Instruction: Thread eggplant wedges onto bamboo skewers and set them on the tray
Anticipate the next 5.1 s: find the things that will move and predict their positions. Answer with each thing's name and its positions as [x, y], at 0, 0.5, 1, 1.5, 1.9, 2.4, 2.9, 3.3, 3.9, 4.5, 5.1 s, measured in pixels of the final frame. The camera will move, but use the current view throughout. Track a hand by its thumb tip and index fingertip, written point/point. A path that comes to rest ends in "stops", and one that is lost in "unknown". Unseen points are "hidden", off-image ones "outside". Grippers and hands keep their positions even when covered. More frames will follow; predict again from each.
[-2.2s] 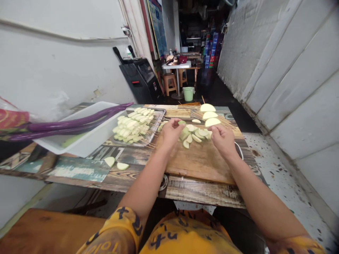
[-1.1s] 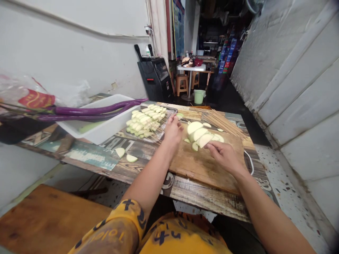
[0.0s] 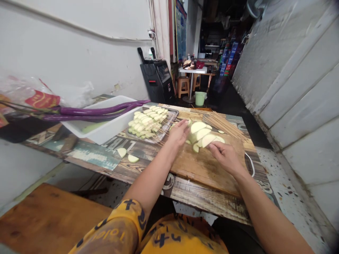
small eggplant wedge: [189, 122] [184, 119] [187, 121] [186, 120] [183, 118] [182, 118] [182, 118] [182, 119] [182, 119] [183, 119] [185, 119]
left hand: [188, 122]/[187, 119] [186, 121]/[184, 116] [189, 122]/[186, 119] [185, 119]/[187, 118] [182, 118]/[183, 117] [180, 118]/[182, 117] [181, 118]/[182, 117] [180, 118]/[181, 118] [181, 118]/[182, 118] [181, 118]/[182, 118] [183, 119]/[183, 118]

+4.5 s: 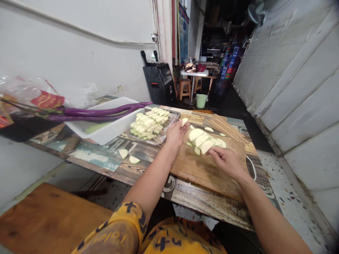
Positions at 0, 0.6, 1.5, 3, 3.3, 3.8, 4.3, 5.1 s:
bamboo skewer with large eggplant wedges: [202, 140] [203, 140] [199, 140] [201, 139] [201, 139] [206, 133] [205, 135] [204, 137]
small eggplant wedge: [184, 121] [187, 121] [189, 122] [193, 124] [193, 124] [196, 120] [196, 119] [197, 122]
left hand: [183, 121]/[183, 120] [185, 121]/[185, 120] [187, 121]/[187, 121] [191, 123]/[191, 123] [192, 123]/[191, 123] [186, 118]/[191, 122] [192, 121]/[192, 120] [195, 124]/[193, 121]
right hand: [211, 152]/[207, 156] [211, 151]/[207, 156] [206, 151]/[203, 156] [206, 152]/[204, 156] [206, 153]/[204, 156] [214, 147]/[212, 150] stops

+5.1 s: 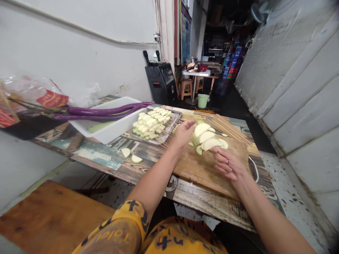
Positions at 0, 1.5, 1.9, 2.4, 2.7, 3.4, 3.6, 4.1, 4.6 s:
bamboo skewer with large eggplant wedges: [207, 137] [214, 135] [213, 135] [213, 135] [201, 139] [199, 143] stops
half-moon eggplant wedge: [199, 150] [204, 145] [200, 148] [198, 130] [189, 124] [185, 121] stops
left hand: [198, 124]/[195, 121] [205, 155]/[201, 148] [200, 153]/[199, 151] [197, 130]/[198, 127] [186, 123]/[185, 121] [182, 121]/[182, 118] stops
right hand: [216, 148]/[215, 152] [218, 144]/[220, 146] [218, 145]/[220, 147] [218, 145]/[219, 148] [210, 151]/[208, 156] [206, 155]/[203, 159] stops

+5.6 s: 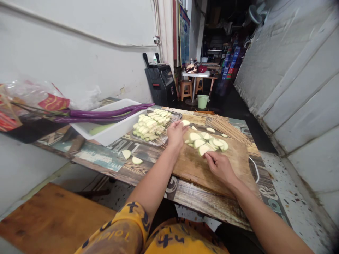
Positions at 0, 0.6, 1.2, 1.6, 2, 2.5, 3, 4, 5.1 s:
bamboo skewer with large eggplant wedges: [199, 143] [199, 143] [201, 140] [200, 142] [200, 142] [199, 142] [200, 142] [201, 141] [205, 135]
half-moon eggplant wedge: [185, 123] [187, 124] [189, 125] [190, 124] [189, 124] [187, 124] [189, 125] [192, 126] [195, 123]
left hand: [183, 122]/[182, 120] [184, 123]/[183, 123] [187, 124]/[186, 124] [187, 123]/[186, 123] [186, 122]/[187, 122] [184, 122]/[184, 123] [187, 122]/[186, 123] [191, 123]/[190, 125] [184, 118]/[194, 120]
right hand: [207, 155]/[203, 159] [207, 156]/[204, 159] [207, 152]/[204, 158] [206, 156]/[204, 159] [207, 156]/[204, 158] [207, 156]/[206, 159] [207, 156]/[204, 158] [207, 156]/[205, 158] [217, 148]/[216, 153]

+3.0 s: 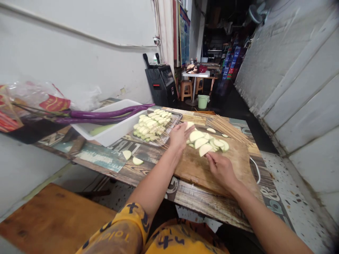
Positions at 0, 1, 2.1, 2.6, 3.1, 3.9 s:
bamboo skewer with large eggplant wedges: [201, 143] [201, 142] [205, 136] [204, 136] [202, 136] [212, 128]
half-moon eggplant wedge: [190, 125] [193, 127] [196, 123] [196, 122] [194, 124] [205, 112]
left hand: [187, 123]/[187, 124] [191, 123]/[190, 126] [184, 118]/[194, 120] [193, 121]/[194, 121] [185, 118]/[196, 121] [202, 134]/[206, 139]
right hand: [208, 156]/[205, 158] [208, 156]/[205, 158] [218, 149]/[217, 153] [216, 149]/[214, 154] [211, 152]/[208, 154] [218, 146]/[215, 147]

